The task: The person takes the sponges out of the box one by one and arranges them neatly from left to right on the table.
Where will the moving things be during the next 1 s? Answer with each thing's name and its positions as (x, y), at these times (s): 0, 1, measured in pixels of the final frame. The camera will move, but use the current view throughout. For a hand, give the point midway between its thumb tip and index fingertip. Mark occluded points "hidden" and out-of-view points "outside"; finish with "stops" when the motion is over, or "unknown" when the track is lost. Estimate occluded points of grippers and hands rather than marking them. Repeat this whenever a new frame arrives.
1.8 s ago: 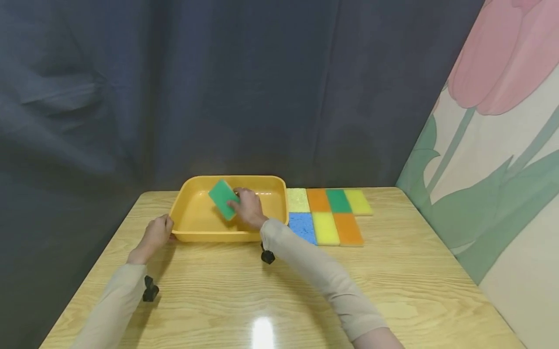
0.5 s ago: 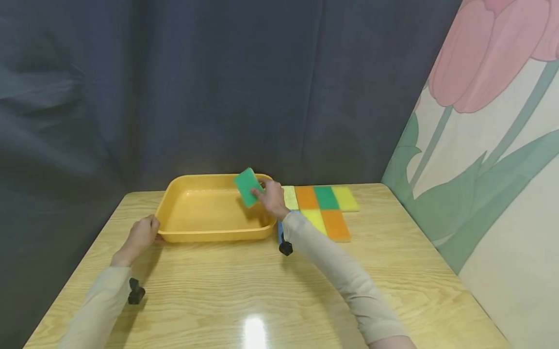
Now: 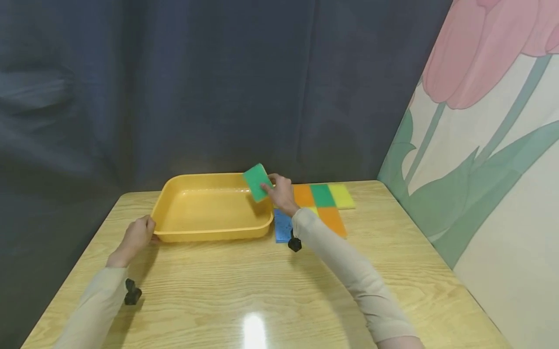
green and yellow sponge: (259, 182) (292, 181)
right hand: (270, 179) (305, 179)

